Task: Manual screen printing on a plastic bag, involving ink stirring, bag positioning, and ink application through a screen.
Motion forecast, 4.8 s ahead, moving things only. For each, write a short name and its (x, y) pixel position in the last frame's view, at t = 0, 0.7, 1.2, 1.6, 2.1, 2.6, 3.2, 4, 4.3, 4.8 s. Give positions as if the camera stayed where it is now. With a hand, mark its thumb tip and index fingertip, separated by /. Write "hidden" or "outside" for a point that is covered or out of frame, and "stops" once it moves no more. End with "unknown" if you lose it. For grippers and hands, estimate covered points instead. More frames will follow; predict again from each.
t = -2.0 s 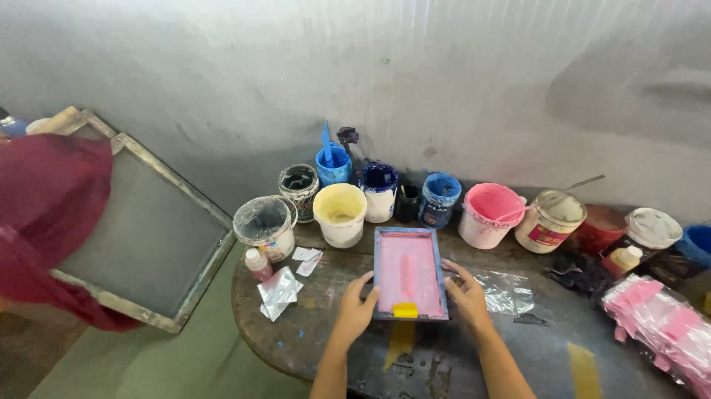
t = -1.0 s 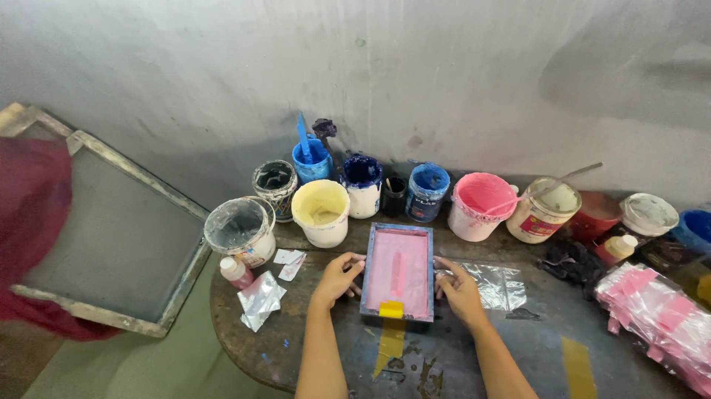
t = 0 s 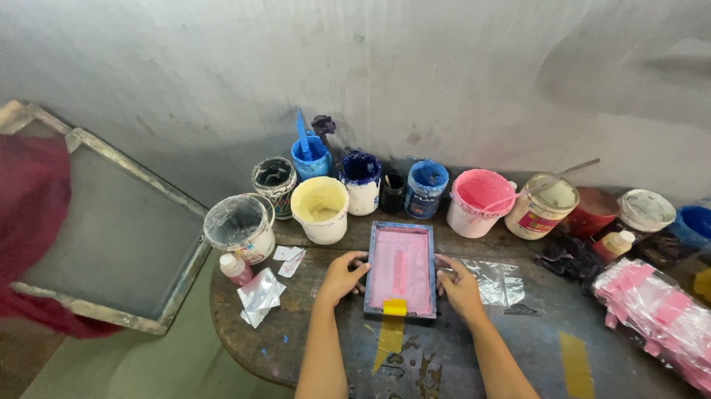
long ink stirring stick with pink tip: (543, 185) (543, 185) (543, 185) (543, 185) (536, 189) (523, 192) (550, 204) (472, 254) stops
right hand: (442, 272)/(439, 254) (438, 277)/(441, 255) (451, 268)/(446, 256) (501, 249)/(500, 236) (551, 176)/(557, 171) (535, 183)/(530, 191) (605, 203)/(598, 207) (512, 247)/(505, 248) (513, 251)/(505, 251) (518, 252)/(508, 251)

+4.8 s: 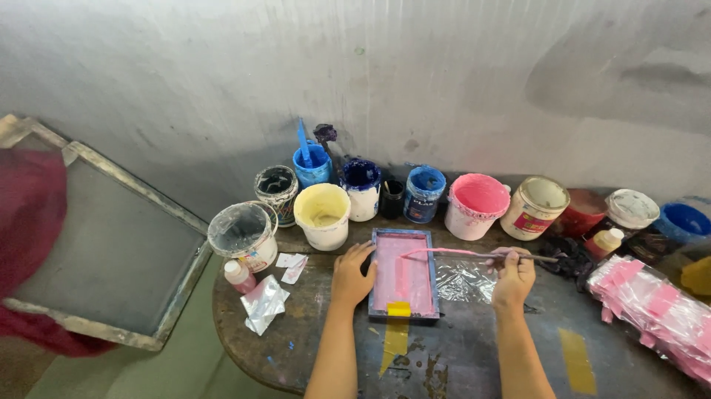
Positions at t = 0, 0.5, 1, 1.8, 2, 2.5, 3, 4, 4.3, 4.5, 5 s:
long ink stirring stick with pink tip: (479, 255) (542, 203) (526, 197) (544, 217) (516, 232) (474, 253) (474, 254) (477, 254) (474, 254) (472, 254) (518, 233)
right hand: (517, 250)/(508, 250) (578, 199)/(569, 200) (544, 181)/(540, 190) (595, 225)/(581, 229) (569, 236)/(564, 238) (512, 247)/(502, 249) (509, 249)/(498, 250) (516, 250)/(505, 251) (512, 249)/(502, 250) (508, 249)/(496, 250) (569, 248)/(557, 247)

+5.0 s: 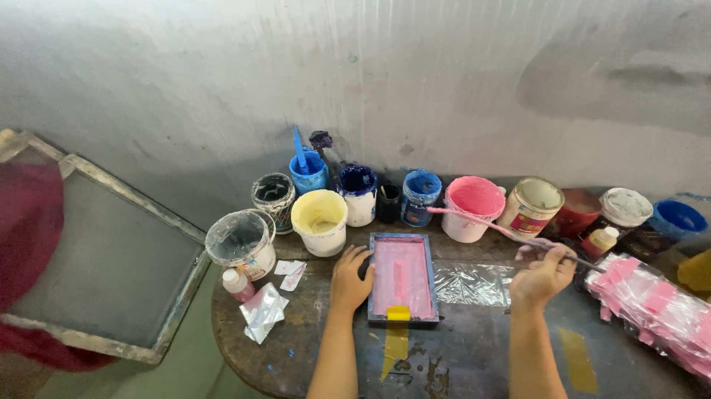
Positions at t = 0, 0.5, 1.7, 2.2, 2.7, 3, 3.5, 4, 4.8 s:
long ink stirring stick with pink tip: (513, 234) (510, 205) (471, 252) (482, 256) (526, 207) (520, 209) stops
small yellow squeegee: (398, 313) (398, 313) (398, 313) (398, 313) (398, 313) (398, 313) (397, 311) (402, 250) (405, 306)
right hand: (565, 248)/(553, 246) (523, 197)/(519, 205) (509, 245)/(501, 245) (517, 248)/(509, 250) (555, 199)/(548, 200) (526, 223)/(557, 222) (401, 314)/(395, 307) (402, 252)/(396, 251) (417, 308)/(404, 304)

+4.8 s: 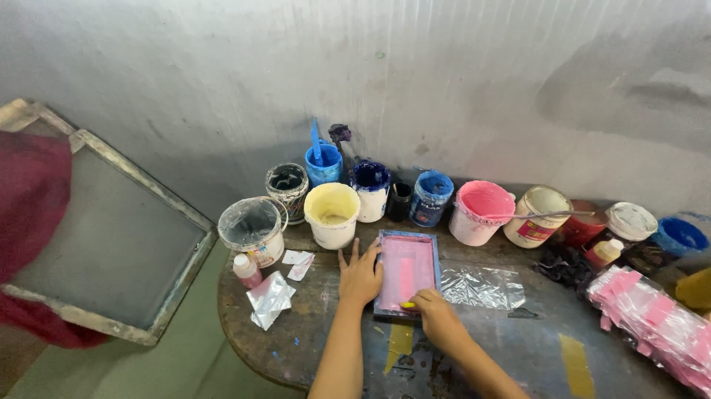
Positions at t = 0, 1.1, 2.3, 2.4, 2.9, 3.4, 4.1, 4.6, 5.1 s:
small yellow squeegee: (411, 305) (416, 300) (411, 286) (415, 262) (412, 289) (405, 241) (405, 290) (396, 275) (408, 260)
right hand: (423, 308)/(410, 303) (417, 307)/(418, 306) (415, 291)/(411, 288) (418, 266)/(416, 264) (418, 294)/(413, 295) (407, 243)/(403, 242) (410, 294)/(402, 296) (401, 275)/(396, 279) (414, 262)/(407, 260)

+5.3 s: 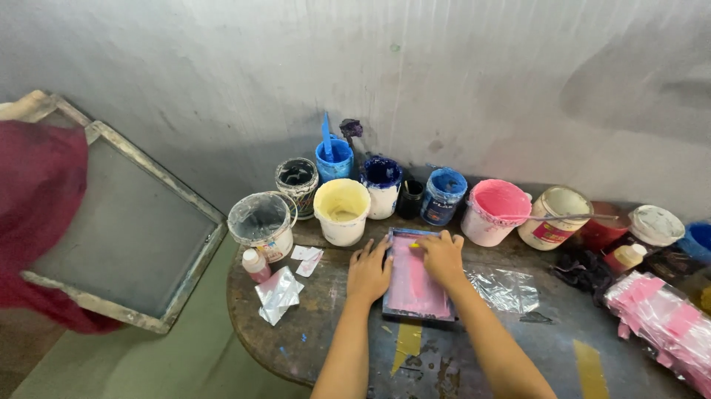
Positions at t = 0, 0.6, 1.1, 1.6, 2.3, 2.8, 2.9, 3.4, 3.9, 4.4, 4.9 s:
small yellow squeegee: (419, 246) (423, 302) (431, 244) (434, 302) (435, 280) (414, 296) (406, 294) (417, 265) (432, 263) (432, 285) (429, 257)
right hand: (426, 249)/(416, 244) (429, 304)/(420, 303) (433, 246)/(426, 246) (440, 304)/(433, 306) (444, 283)/(436, 281) (415, 300)/(414, 307) (409, 298)/(415, 313) (420, 270)/(415, 265) (437, 269)/(431, 264) (438, 288)/(429, 285) (435, 261)/(428, 259)

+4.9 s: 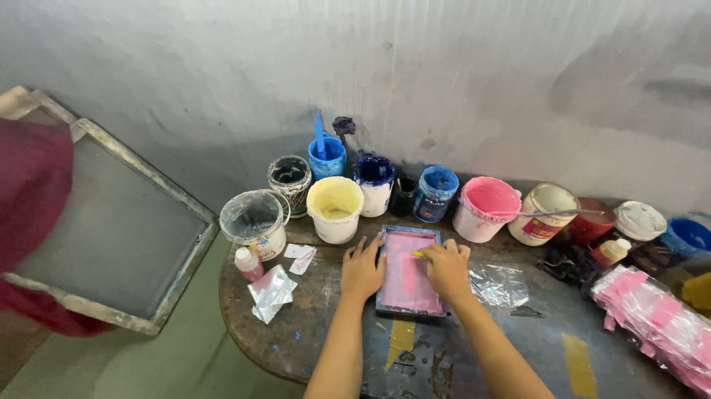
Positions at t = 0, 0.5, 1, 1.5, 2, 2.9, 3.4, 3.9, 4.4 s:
small yellow squeegee: (421, 254) (411, 300) (399, 254) (403, 282) (403, 296) (414, 301) (423, 239) (425, 275) (426, 284)
right hand: (427, 258)/(420, 256) (420, 303)/(410, 301) (404, 256)/(397, 253) (406, 284)/(402, 284) (405, 296)/(400, 294) (427, 304)/(414, 302) (430, 243)/(420, 240) (434, 276)/(425, 277) (434, 288)/(425, 286)

